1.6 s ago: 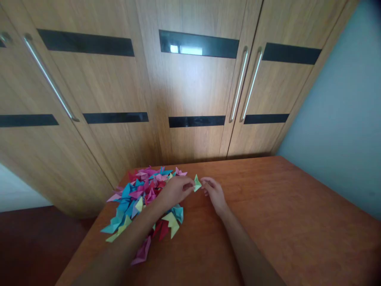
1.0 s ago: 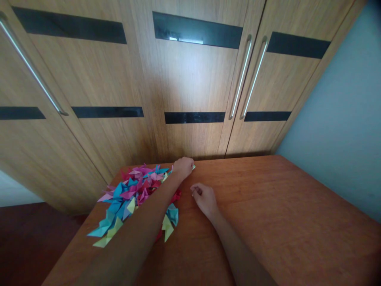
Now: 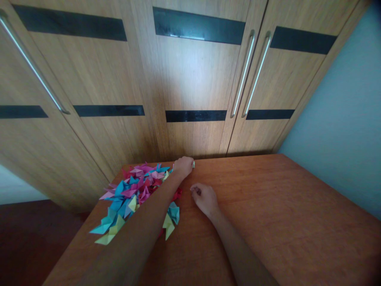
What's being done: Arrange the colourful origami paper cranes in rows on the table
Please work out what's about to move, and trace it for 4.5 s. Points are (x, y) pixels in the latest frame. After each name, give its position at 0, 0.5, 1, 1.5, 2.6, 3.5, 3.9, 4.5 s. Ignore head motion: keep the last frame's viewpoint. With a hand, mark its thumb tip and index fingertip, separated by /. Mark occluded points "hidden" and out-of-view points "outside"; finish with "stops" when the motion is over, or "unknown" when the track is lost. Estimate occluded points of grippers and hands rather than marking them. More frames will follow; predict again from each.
yellow paper crane: (168, 226) (168, 226) (168, 226) (168, 226) (168, 226) (163, 220) (178, 195) (204, 176)
left hand: (191, 165)/(192, 165) (198, 165)/(194, 163) (198, 162)/(196, 163) (193, 166)/(193, 166) (186, 183)/(189, 175) (151, 221)/(158, 218) (169, 195)/(172, 197) (196, 176)/(199, 178)
right hand: (195, 191)/(190, 191) (195, 191)/(189, 191) (195, 191)/(189, 190) (194, 190)/(190, 190) (193, 195)/(187, 192) (182, 203)/(176, 201) (184, 195)/(182, 185) (211, 175)/(208, 177)

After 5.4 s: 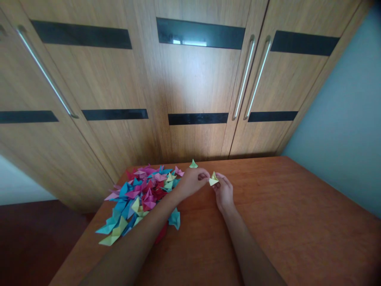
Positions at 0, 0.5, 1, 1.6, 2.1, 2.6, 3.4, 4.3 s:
yellow paper crane: (214, 180) (202, 163) stops
pink paper crane: (179, 172) (179, 172) (179, 172) (179, 172) (179, 172) (187, 176) (201, 184) hidden
left hand: (208, 179)/(211, 180) (199, 165)/(201, 165) (201, 165)/(202, 168) (202, 166)/(202, 165) (177, 170)/(178, 172) (191, 172)/(189, 167) (194, 187)/(198, 186) unknown
right hand: (217, 176)/(216, 174) (210, 181)/(209, 175) (204, 186)/(200, 179) (203, 186)/(199, 180) (187, 201)/(180, 200) (186, 201)/(179, 201) (209, 178)/(205, 177) (207, 185)/(204, 181)

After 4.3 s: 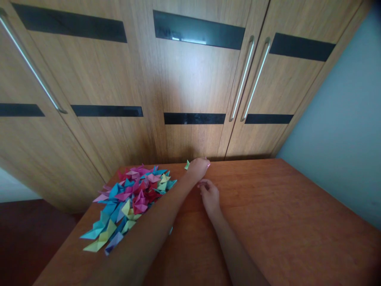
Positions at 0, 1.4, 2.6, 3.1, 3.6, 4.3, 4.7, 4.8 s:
pink paper crane: hidden hidden hidden (123, 266) (159, 224) (195, 198) (211, 164) (213, 162)
right hand: (202, 187)/(199, 183) (199, 189)/(195, 188) (185, 210)/(181, 215) (185, 210)/(180, 213) (173, 212)/(170, 209) (199, 188)/(195, 191) (207, 184)/(203, 187) (204, 186)/(201, 190)

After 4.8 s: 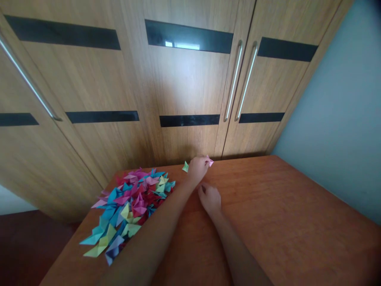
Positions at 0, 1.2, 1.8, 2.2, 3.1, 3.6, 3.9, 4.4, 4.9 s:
light blue paper crane: (166, 227) (166, 227) (166, 227) (164, 227) (178, 198) (188, 195) (217, 166) stops
left hand: (209, 162)/(211, 165) (212, 161)/(211, 162) (152, 223)/(154, 214) (138, 251)/(144, 238) (179, 208)/(180, 196) (185, 202)/(186, 193) (190, 213)/(196, 207) (191, 214)/(198, 213) (190, 215)/(198, 212)
right hand: (202, 186)/(199, 190) (200, 187)/(198, 191) (189, 197)/(185, 200) (168, 227)/(165, 220) (183, 193)/(182, 189) (198, 187)/(197, 187) (223, 168)/(223, 169) (220, 167)/(223, 168) (219, 167)/(222, 168)

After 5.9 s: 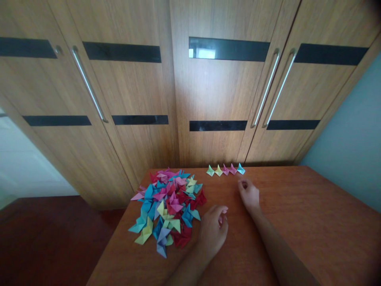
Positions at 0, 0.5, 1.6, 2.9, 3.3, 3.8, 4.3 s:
magenta paper crane: (173, 205) hidden hidden (245, 181) (252, 171) (248, 169) (248, 169)
left hand: (222, 219)/(230, 211) (183, 202)/(180, 195) (179, 200)/(180, 199) (226, 203)/(227, 200) (232, 208)/(236, 209) stops
right hand: (240, 182)/(240, 183) (233, 187)/(231, 190) (232, 187)/(231, 190) (251, 183)/(248, 183) (255, 174)/(256, 175) (250, 174)/(253, 175) (249, 173)/(253, 175)

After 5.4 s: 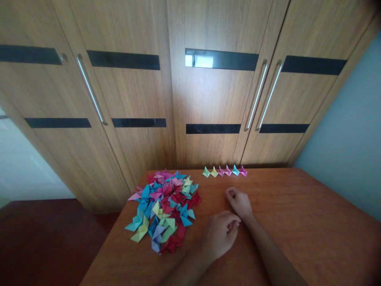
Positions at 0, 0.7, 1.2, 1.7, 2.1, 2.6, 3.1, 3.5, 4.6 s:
red paper crane: (171, 244) (171, 244) (192, 233) (229, 198) (226, 196) (226, 196) (257, 173) (252, 172) (252, 171)
left hand: (235, 223)/(243, 225) (156, 255)/(166, 246) (184, 237)/(186, 239) (222, 201)/(224, 202) (219, 197)/(220, 198) (220, 197)/(221, 197) (223, 201)/(225, 200) (223, 200)/(227, 204) (223, 199)/(227, 203)
right hand: (228, 193)/(227, 195) (229, 193)/(227, 195) (228, 193)/(227, 195) (237, 184)/(231, 190) (234, 191)/(229, 192) (230, 196)/(228, 195) (260, 176)/(262, 178) (253, 175)/(257, 176) (251, 175)/(255, 176)

